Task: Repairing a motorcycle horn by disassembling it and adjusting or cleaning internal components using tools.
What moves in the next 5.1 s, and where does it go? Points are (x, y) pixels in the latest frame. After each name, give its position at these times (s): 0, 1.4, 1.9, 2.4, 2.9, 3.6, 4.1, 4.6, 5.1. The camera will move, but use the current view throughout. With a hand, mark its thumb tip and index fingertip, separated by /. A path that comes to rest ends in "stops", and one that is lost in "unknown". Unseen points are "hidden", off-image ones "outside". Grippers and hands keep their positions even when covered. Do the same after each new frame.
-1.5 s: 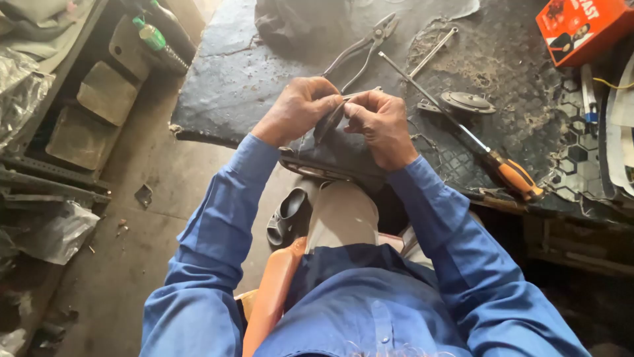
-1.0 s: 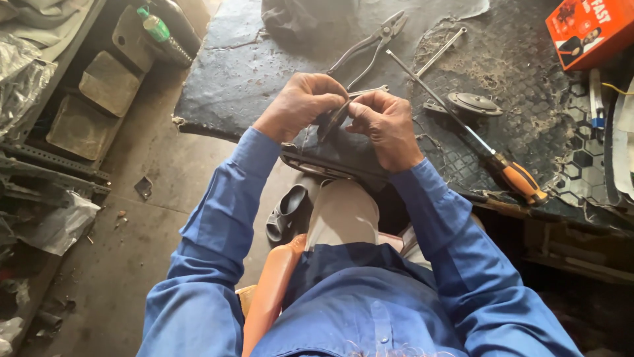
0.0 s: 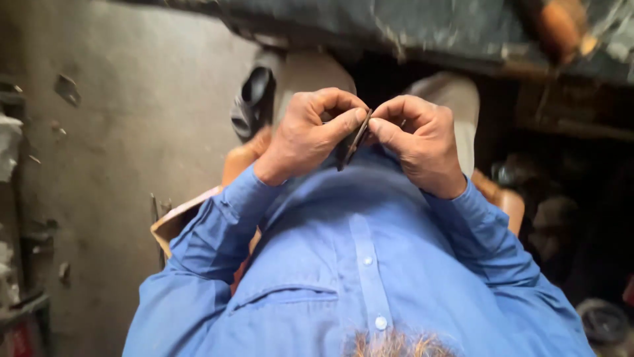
black round horn body: (353, 140) (356, 155) (369, 149) (360, 146) (365, 150) (360, 156) stops
right hand: (376, 123)/(373, 119) (382, 151)/(382, 145) (390, 136)/(387, 131) (380, 139)/(383, 128) (380, 145)/(379, 141) (374, 147)/(374, 143) stops

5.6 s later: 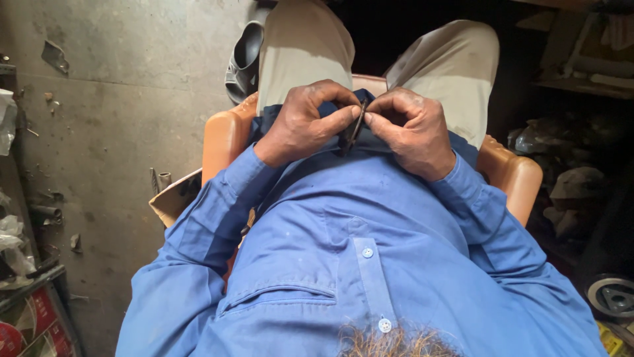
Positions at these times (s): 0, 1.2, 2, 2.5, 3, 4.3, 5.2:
black round horn body: (352, 128) (353, 128) (351, 123) (309, 7) outside (348, 128) (343, 136)
left hand: (354, 114)/(355, 104) (355, 114)/(356, 108) (346, 101)/(351, 100) outside outside (369, 154)/(354, 114) (345, 123)/(346, 115)
right hand: (369, 119)/(369, 113) (370, 119)/(369, 114) (357, 131)/(361, 123) outside outside (367, 127)/(367, 120) (358, 126)/(357, 118)

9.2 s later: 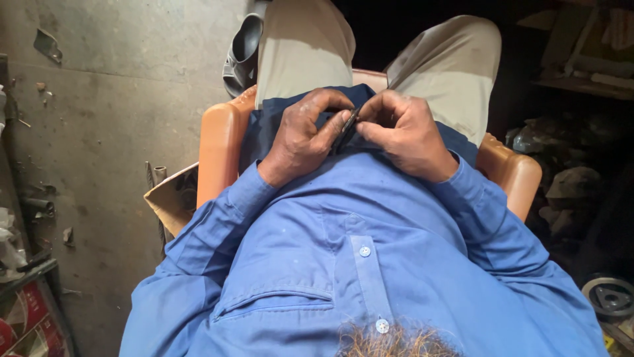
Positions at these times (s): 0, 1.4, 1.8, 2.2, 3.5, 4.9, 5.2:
black round horn body: (344, 132) (346, 130) (346, 131) (347, 130) (380, 94) (328, 54) (331, 84)
left hand: (347, 115)/(347, 106) (349, 116)/(348, 105) (349, 117)/(349, 106) (348, 115)/(347, 106) (376, 82)/(378, 70) outside (319, 17)/(340, 20)
right hand: (360, 125)/(361, 119) (362, 123)/(363, 114) (362, 124)/(364, 118) (362, 125)/(363, 116) (394, 95)/(398, 86) (355, 1)/outside (357, 17)/(341, 21)

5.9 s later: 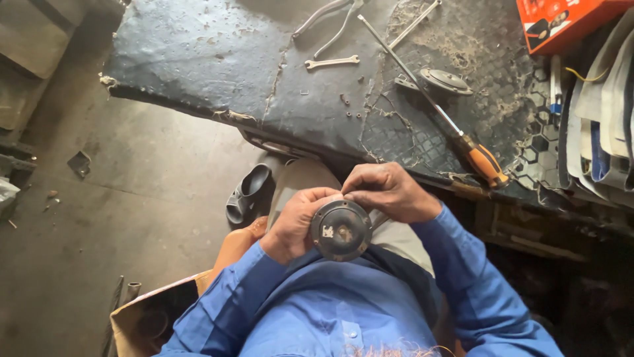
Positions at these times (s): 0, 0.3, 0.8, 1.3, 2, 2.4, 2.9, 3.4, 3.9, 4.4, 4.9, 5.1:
black round horn body: (341, 230) (334, 224) (347, 220) (360, 219) (360, 225) (359, 238) (357, 243) (353, 241) (351, 247) (347, 253) (347, 246) (348, 242)
left hand: (336, 197)/(345, 201) (322, 195)/(331, 196) (330, 211)/(342, 196) (355, 231)/(358, 205) (355, 240)/(358, 206) (352, 256)/(358, 212) (349, 261)/(359, 224) (349, 238)/(353, 230) (351, 246)/(351, 236) (347, 249)/(350, 242) (355, 252)/(356, 238) (353, 257)/(357, 235)
right hand: (349, 199)/(346, 198) (371, 139)/(375, 137) (371, 213)/(369, 203) (375, 221)/(372, 216) (377, 229)/(374, 222) (375, 229)/(370, 226) (373, 233)/(369, 230) (364, 242)/(363, 239) (362, 249)/(362, 243) (362, 248)/(359, 246) (365, 249)/(363, 240) (373, 210)/(374, 206)

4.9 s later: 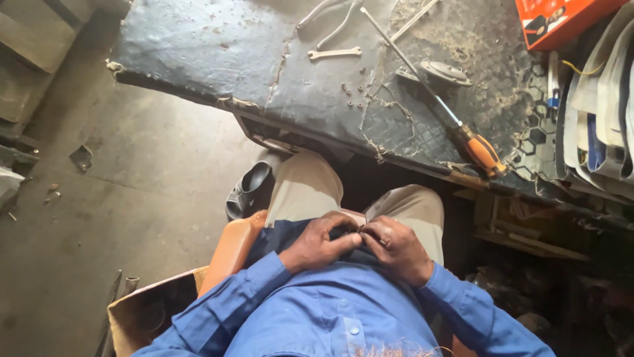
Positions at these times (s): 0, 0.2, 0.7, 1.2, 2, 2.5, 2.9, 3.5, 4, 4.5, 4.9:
black round horn body: (349, 236) (349, 233) (297, 205) (291, 194) (316, 200) (312, 197) (296, 173) (286, 111) (293, 125) (301, 175) (292, 205)
small open-ended spanner: (335, 53) (335, 53) (334, 66) (337, 105) (343, 192) (317, 151) (303, 124) (298, 70) (314, 90) (325, 144) (309, 178)
long orange-handled screwdriver: (437, 98) (437, 98) (437, 98) (437, 98) (437, 98) (437, 98) (436, 122) (403, 194) (409, 200) (401, 245) (384, 258)
left hand: (356, 242)/(357, 229) (354, 248)/(357, 227) (308, 202)/(305, 191) (303, 198)/(298, 171) (326, 204)/(329, 191) (322, 187)/(321, 182) (314, 163)/(305, 155) (300, 109)/(286, 98) (307, 126)/(299, 117) (311, 176)/(306, 168) (302, 205)/(295, 199)
right hand: (365, 239)/(364, 230) (376, 198)/(376, 194) (362, 67)/(366, 67) (381, 120)/(380, 118) (357, 192)/(354, 186) (437, 141)/(447, 125) (452, 153)/(462, 157) (440, 257)/(438, 232) (445, 262)/(447, 239) (465, 311)/(459, 283) (447, 316)/(444, 292)

